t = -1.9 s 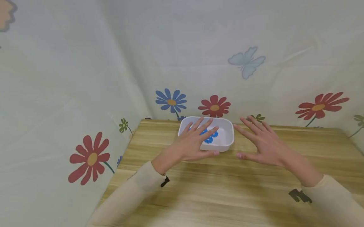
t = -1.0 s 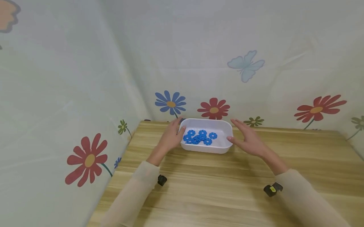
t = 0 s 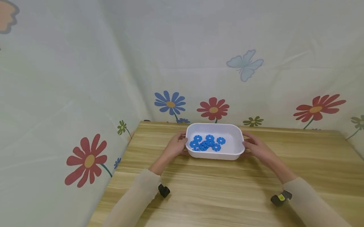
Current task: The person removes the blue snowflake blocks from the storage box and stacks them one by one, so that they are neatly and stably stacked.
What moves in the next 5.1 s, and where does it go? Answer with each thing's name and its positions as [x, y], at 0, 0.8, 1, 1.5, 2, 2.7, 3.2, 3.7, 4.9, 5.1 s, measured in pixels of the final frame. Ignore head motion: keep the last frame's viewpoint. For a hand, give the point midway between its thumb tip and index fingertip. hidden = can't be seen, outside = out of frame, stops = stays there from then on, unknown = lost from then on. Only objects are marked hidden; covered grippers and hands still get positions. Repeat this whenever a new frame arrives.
white plastic storage box: [215, 141] [221, 146] stops
blue snowflake block: [221, 141] [226, 145] [226, 145] [226, 145] [226, 145] [227, 145] [227, 145] [228, 145] [233, 137] [243, 135]
blue snowflake block: [216, 148] [222, 153] stops
right hand: [236, 137] [240, 134] [230, 134] [220, 140] [220, 143] [220, 144] [220, 144] [221, 145] [227, 137] [236, 135]

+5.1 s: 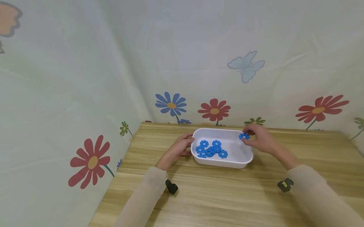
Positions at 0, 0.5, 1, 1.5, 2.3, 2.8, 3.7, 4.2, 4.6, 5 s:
blue snowflake block: [244, 136] [261, 138] [264, 146] [264, 148] stops
right hand: [237, 136] [254, 138] [256, 144] [257, 146] [252, 139] [226, 138] [211, 147] stops

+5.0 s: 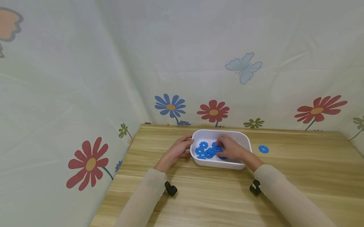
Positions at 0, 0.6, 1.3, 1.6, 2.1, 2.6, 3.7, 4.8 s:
blue snowflake block: [217, 149] [218, 147] [239, 136] [251, 133] [264, 141] [264, 147] stops
right hand: [212, 149] [212, 147] [232, 137] [244, 133] [255, 140] [257, 146] stops

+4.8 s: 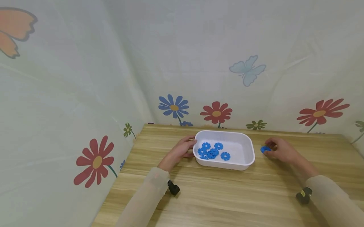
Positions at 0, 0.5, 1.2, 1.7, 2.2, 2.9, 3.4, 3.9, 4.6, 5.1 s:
blue snowflake block: [213, 153] [213, 153] [213, 153] [213, 153] [214, 151] [214, 152] [215, 150] [218, 144] [239, 137] [256, 137]
right hand: [258, 147] [234, 138] [210, 145] [210, 148] [209, 150] [208, 151] [209, 150] [211, 144] [232, 138] [248, 137]

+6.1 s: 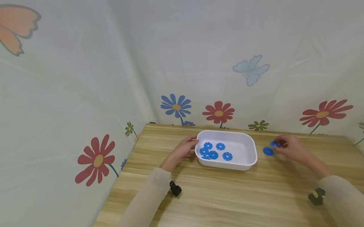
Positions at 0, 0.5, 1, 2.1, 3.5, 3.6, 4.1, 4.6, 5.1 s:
blue snowflake block: [275, 144] [279, 144] [273, 149] [268, 150] hidden hidden [268, 151] stops
right hand: [266, 144] [270, 144] [265, 147] [260, 149] [247, 143] [239, 145] [220, 151] [219, 154] [220, 155]

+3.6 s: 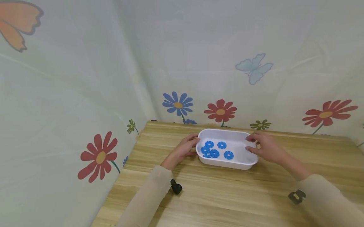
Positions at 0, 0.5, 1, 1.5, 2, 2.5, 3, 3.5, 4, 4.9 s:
blue snowflake block: [229, 155] [229, 155] [229, 155] [229, 155] [229, 154] [229, 154] [228, 148] [248, 135] [268, 140] [270, 149]
right hand: [241, 144] [221, 150] [220, 153] [221, 154] [222, 154] [221, 154] [221, 147] [242, 135] [259, 141] [262, 148]

